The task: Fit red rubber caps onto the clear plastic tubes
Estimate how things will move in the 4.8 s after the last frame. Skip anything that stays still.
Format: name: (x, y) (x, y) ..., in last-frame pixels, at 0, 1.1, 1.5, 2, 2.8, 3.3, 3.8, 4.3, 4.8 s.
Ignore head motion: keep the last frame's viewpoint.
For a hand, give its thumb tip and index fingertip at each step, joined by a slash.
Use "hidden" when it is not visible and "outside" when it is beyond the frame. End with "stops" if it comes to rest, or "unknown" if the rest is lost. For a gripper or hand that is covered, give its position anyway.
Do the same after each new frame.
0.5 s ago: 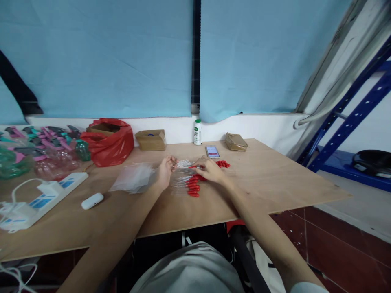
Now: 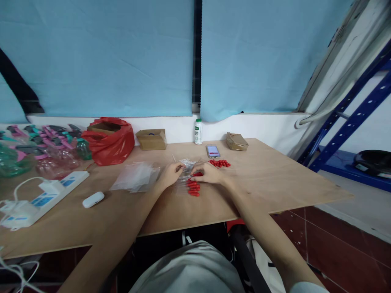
red rubber cap: hidden hidden hidden hidden hidden (201, 157) (194, 161) (195, 161) (195, 164)
left hand: (183, 168)/(185, 168) (184, 173)/(185, 174) (182, 174)/(183, 174) (182, 173)/(183, 172) (182, 171)/(184, 171) (182, 167)/(185, 166) (185, 163)/(189, 162) (185, 163)/(189, 162) (187, 166)/(192, 164)
right hand: (191, 179)/(191, 177) (205, 156)/(204, 162) (206, 159)/(204, 160) (203, 164)/(199, 165) (203, 164)/(201, 164) (203, 159)/(200, 156) (195, 163)/(193, 162) (195, 164)/(193, 163) (195, 165)/(194, 165)

